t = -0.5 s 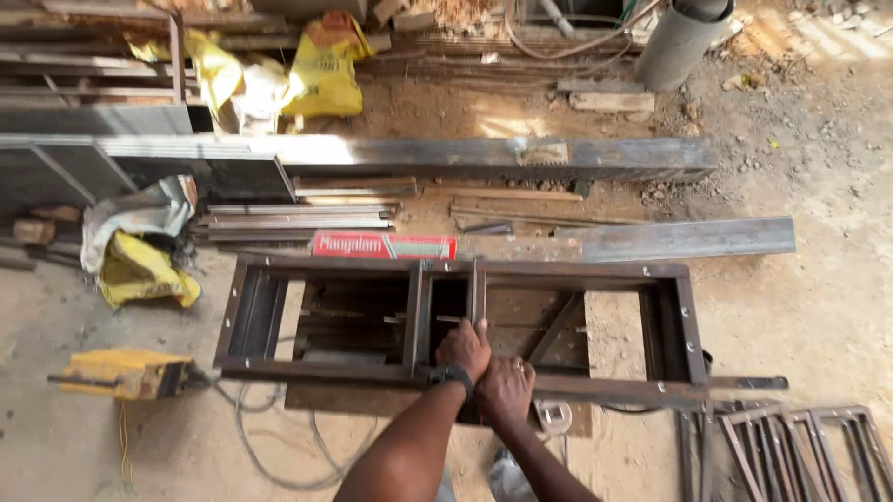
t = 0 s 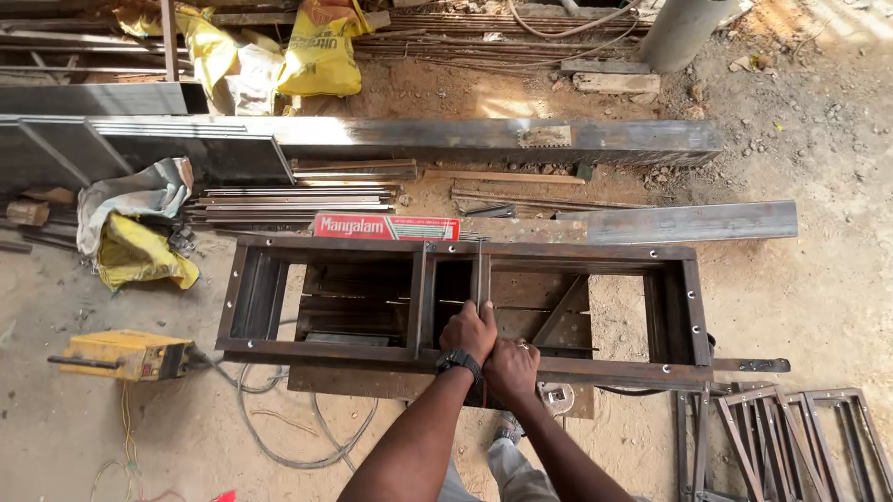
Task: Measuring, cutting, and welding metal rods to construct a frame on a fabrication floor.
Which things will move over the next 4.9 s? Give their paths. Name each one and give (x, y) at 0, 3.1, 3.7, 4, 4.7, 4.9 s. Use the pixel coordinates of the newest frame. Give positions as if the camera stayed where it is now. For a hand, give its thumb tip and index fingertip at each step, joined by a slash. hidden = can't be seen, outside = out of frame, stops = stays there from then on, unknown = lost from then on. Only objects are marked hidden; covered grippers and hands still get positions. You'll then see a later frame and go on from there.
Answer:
welding electrode holder: hidden (592, 364) (581, 352) (573, 348) stops
right hand: (487, 351)/(493, 354) (606, 398)/(620, 354) (541, 412)/(596, 360) (542, 410)/(596, 337) (545, 417)/(593, 339) (545, 420)/(593, 339)

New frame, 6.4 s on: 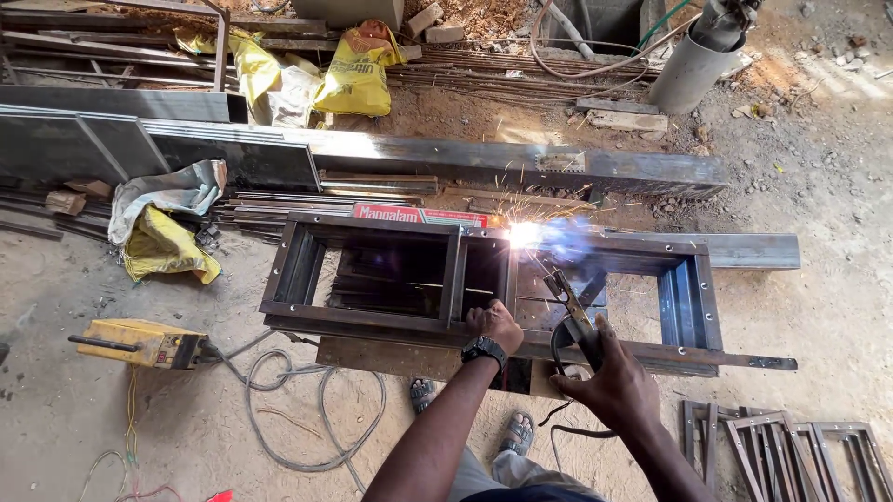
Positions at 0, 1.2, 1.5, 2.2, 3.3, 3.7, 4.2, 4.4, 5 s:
welding electrode holder: (580, 325) (795, 341) (816, 334) hidden hidden hidden hidden hidden hidden
tape measure: (569, 382) (569, 382) (569, 382) (569, 382) (564, 440) (696, 370) (642, 355) (635, 350) (649, 332)
left hand: (511, 324)/(497, 311) (513, 327)/(495, 310) (507, 331)/(492, 313) (510, 337)/(484, 304) (521, 418)/(525, 430) (381, 357)/(349, 339) (375, 346)/(334, 318) stops
right hand: (553, 387)/(605, 316) (720, 367)/(780, 366) (789, 350)/(806, 344) (745, 363)/(747, 355) (566, 454)/(558, 421) (682, 378)/(686, 366) (628, 357)/(631, 349) (623, 353)/(625, 347) (635, 332)/(637, 323)

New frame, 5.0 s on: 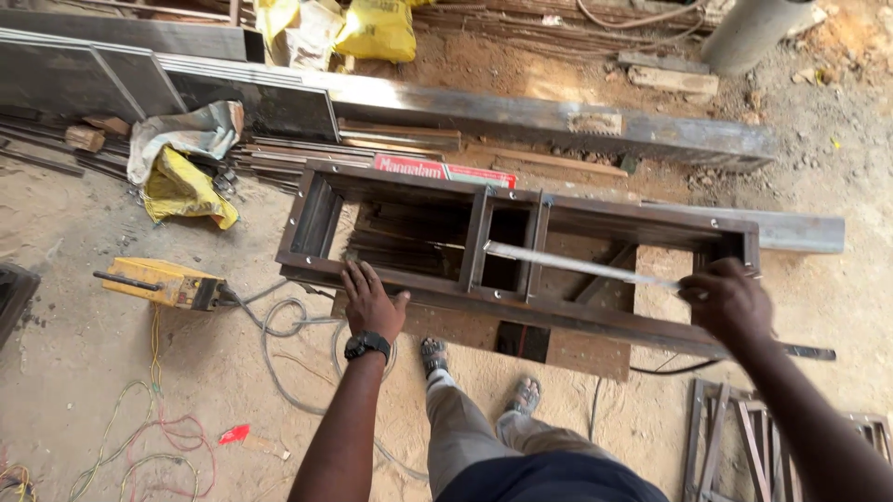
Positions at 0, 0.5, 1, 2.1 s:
tape measure: (700, 293) (696, 225) (687, 218) (695, 248)
left hand: (405, 291)/(360, 259) (408, 292)/(363, 259) (413, 288)/(367, 256) (402, 250)/(404, 247)
right hand: (681, 292)/(684, 283) (677, 231)/(684, 224) (669, 226)/(673, 218) (682, 252)/(686, 248)

